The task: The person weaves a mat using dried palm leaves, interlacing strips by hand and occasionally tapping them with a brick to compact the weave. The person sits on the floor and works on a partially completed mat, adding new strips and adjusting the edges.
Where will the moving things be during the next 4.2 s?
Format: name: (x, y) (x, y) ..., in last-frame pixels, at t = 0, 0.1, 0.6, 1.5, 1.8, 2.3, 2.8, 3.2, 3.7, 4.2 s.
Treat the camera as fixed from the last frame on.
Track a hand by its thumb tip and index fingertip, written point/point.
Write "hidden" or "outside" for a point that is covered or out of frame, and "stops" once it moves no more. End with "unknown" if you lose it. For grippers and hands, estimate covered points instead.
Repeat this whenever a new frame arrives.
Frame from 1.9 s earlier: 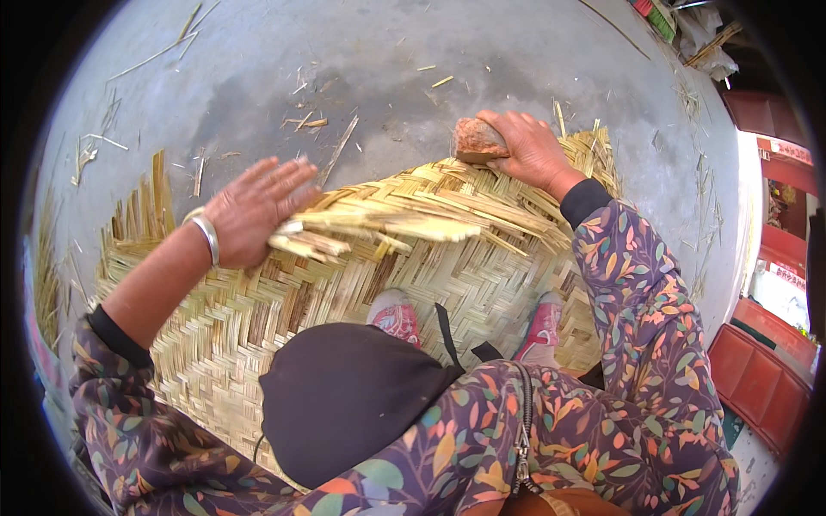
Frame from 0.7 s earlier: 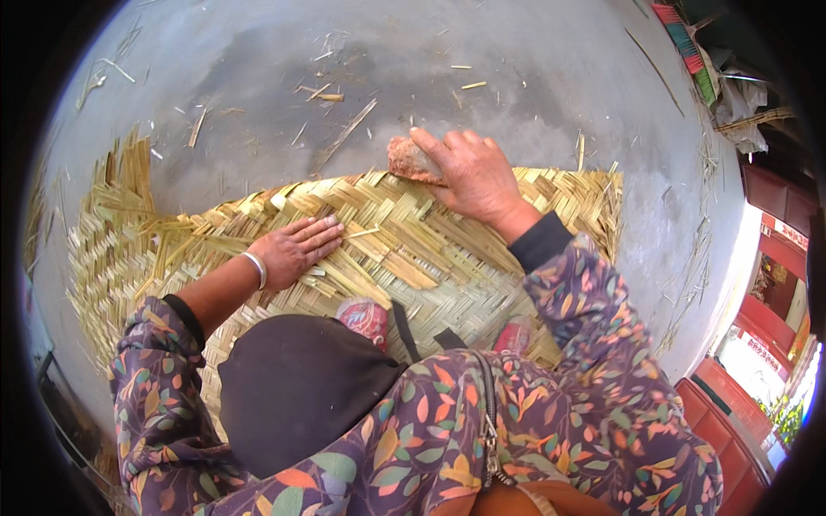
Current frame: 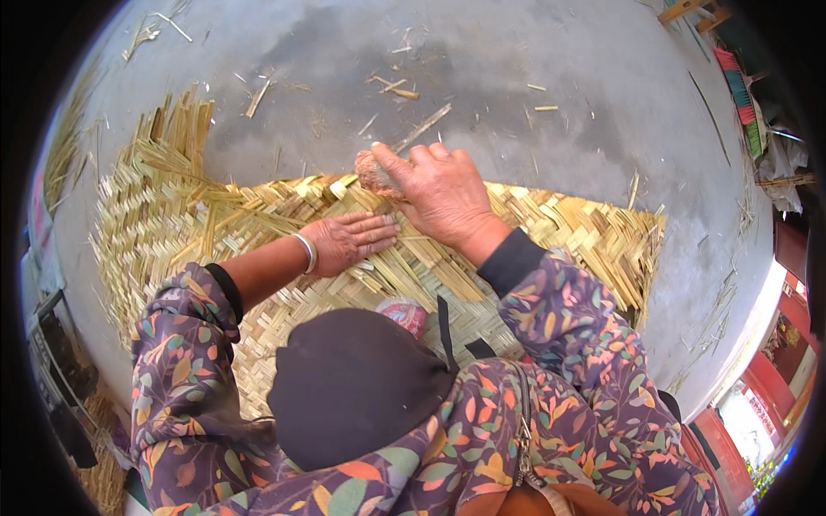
broken red brick: (377, 173) (365, 146) (308, 162) (318, 144) (326, 140) (354, 123) (406, 137) (390, 153) (389, 150) (313, 195)
woven palm leaf mat: (348, 277) (345, 284) (329, 299) (269, 281) (261, 287) (221, 225) (295, 239) (287, 254) (286, 271) (311, 294)
left hand: (358, 257)/(394, 238) (357, 256)/(395, 237) (356, 259)/(383, 246) (368, 244)/(396, 229) (370, 242)/(398, 226) (395, 221)/(425, 205) (217, 90)/(187, 53) (225, 128)/(224, 113) (220, 200)/(240, 188) (239, 281)/(261, 239)
right hand: (399, 187)/(378, 143) (386, 173)/(367, 112) (337, 178)/(317, 145) (347, 156)/(327, 118) (344, 160)/(330, 109) (372, 141)/(360, 80) (418, 159)/(414, 109) (405, 176)/(393, 128) (399, 172)/(393, 123) (327, 222)/(318, 160)

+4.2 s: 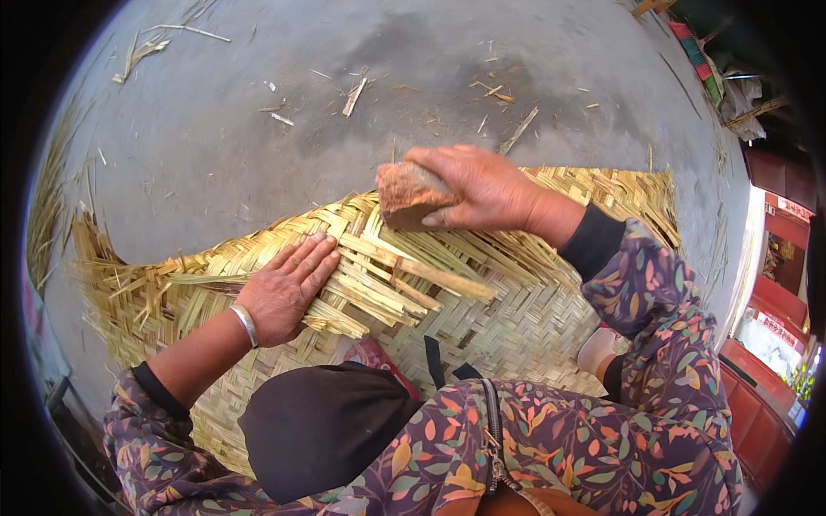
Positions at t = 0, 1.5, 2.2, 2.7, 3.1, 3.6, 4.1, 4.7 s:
broken red brick: (413, 193) (346, 95) (260, 181) (272, 202) (268, 200) (280, 183) (285, 179) (309, 161)
woven palm leaf mat: (374, 303) (389, 295) (350, 315) (286, 300) (260, 307) (240, 284) (254, 312) (252, 287)
left hand: (308, 304)/(332, 250) (322, 273)/(351, 244) (334, 278)/(359, 251) (342, 294)/(358, 276) (337, 281)/(351, 266) (334, 282)/(365, 242) (145, 207)/(93, 178) (170, 200)/(170, 180)
right hand: (433, 219)/(415, 156) (370, 148)/(354, 55) (290, 201)/(254, 150) (297, 213)/(277, 183) (293, 212)/(275, 179) (305, 201)/(284, 158) (313, 195)/(287, 153) (330, 181)/(312, 138)

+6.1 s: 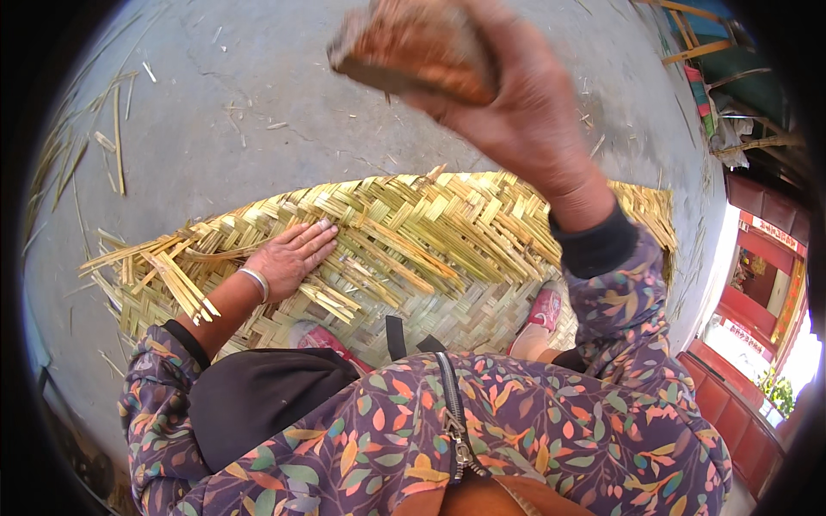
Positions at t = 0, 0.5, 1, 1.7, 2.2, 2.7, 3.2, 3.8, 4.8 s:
broken red brick: (416, 49) (280, 126) (275, 189) (232, 192) (236, 186) (186, 249) (60, 276) (76, 263) (160, 171)
woven palm leaf mat: (381, 277) (360, 284) (327, 294) (178, 311) (262, 305) (270, 309) (279, 301) (261, 310) (252, 320)
left hand: (307, 267)/(333, 240) (310, 265)/(339, 239) (318, 262)/(345, 236) (296, 315)/(324, 305) (182, 236)/(185, 211) (212, 293)/(212, 248) (219, 283)/(220, 245) (223, 285)/(223, 249) (212, 281)/(211, 242)
right hand: (418, 113)/(430, 21) (336, 159)/(316, 73) (315, 197)/(292, 146) (278, 197)/(255, 145) (281, 192)/(264, 139) (237, 243)/(208, 199) (129, 215)/(81, 154) (143, 230)/(97, 184) (208, 153)/(183, 113)

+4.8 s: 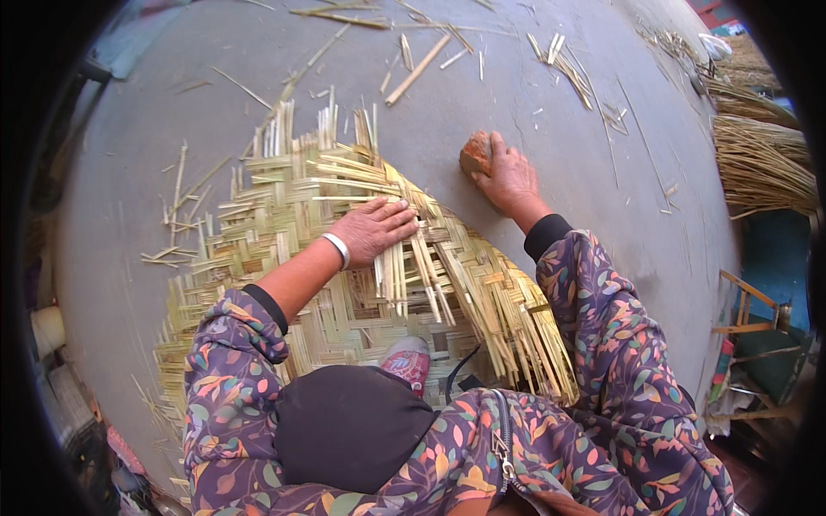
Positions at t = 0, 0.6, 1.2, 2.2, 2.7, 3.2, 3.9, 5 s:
woven palm leaf mat: (355, 297) (357, 297) (355, 288) (341, 288) (325, 289) (321, 282) (325, 290) (343, 302)
left hand: (379, 242)/(414, 222) (403, 223)/(407, 206) (373, 189)/(356, 142) (321, 217)/(326, 196) (227, 192)/(234, 205) (271, 166)/(291, 178) (313, 165)/(326, 154) (394, 200)/(373, 167)
right hand: (478, 175)/(493, 136) (416, 161)/(423, 138) (390, 118)/(369, 132) (344, 196)/(354, 161) (346, 181)/(356, 156) (346, 180)/(355, 164) (335, 210)/(349, 173) (370, 292)/(355, 267)

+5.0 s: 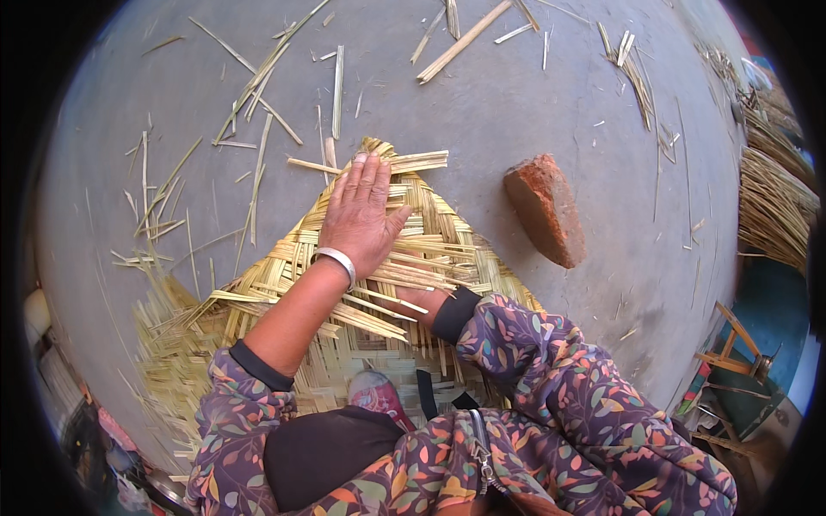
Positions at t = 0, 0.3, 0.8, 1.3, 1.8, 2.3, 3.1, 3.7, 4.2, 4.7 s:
broken red brick: (543, 209) (543, 209) (517, 186) (293, 181) (277, 215) (326, 155) (505, 155) (535, 175) stops
woven palm leaf mat: (342, 316) (348, 321) (370, 318) (355, 327) (355, 336) (359, 330) stops
left hand: (407, 207)/(381, 159) (410, 213)/(388, 163) (416, 209)/(404, 168) (411, 215)/(420, 186) (414, 219)/(423, 193) (409, 216)/(422, 189) (377, 171)/(362, 138) (374, 169)/(364, 140) (367, 171)/(365, 140) (402, 207)/(377, 125)
right hand: (377, 318)/(357, 284) (432, 378)/(407, 349) (521, 189)/(545, 138) (335, 173)/(293, 150) (322, 194)/(287, 185) (370, 168)/(332, 124) (504, 170)/(519, 120) (417, 198)/(398, 187) (359, 240)/(358, 232) (393, 220)/(395, 202)

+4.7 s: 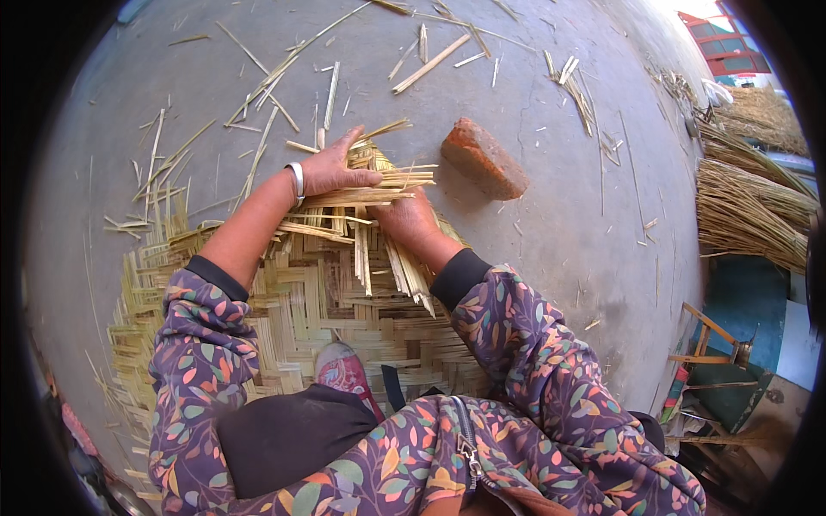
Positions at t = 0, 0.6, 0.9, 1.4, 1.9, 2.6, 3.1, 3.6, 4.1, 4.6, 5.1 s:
left hand: (375, 182)/(359, 126) (362, 201)/(364, 127) (346, 166)/(357, 124) (349, 159)/(366, 145) (361, 155)/(367, 147) (357, 156)/(366, 150) (351, 153)/(360, 138) (351, 146)/(358, 137) (361, 146)/(361, 137) (363, 155)/(364, 145) (365, 176)/(374, 161)
right hand: (367, 198)/(369, 186) (342, 246)/(345, 184) (344, 227)/(353, 174) (356, 202)/(351, 173) (363, 173)/(362, 166) (384, 153)/(381, 142) (383, 145)/(378, 143) (380, 167)/(376, 160) (384, 151)/(384, 149) (396, 132)/(392, 139) (376, 147)/(388, 152)

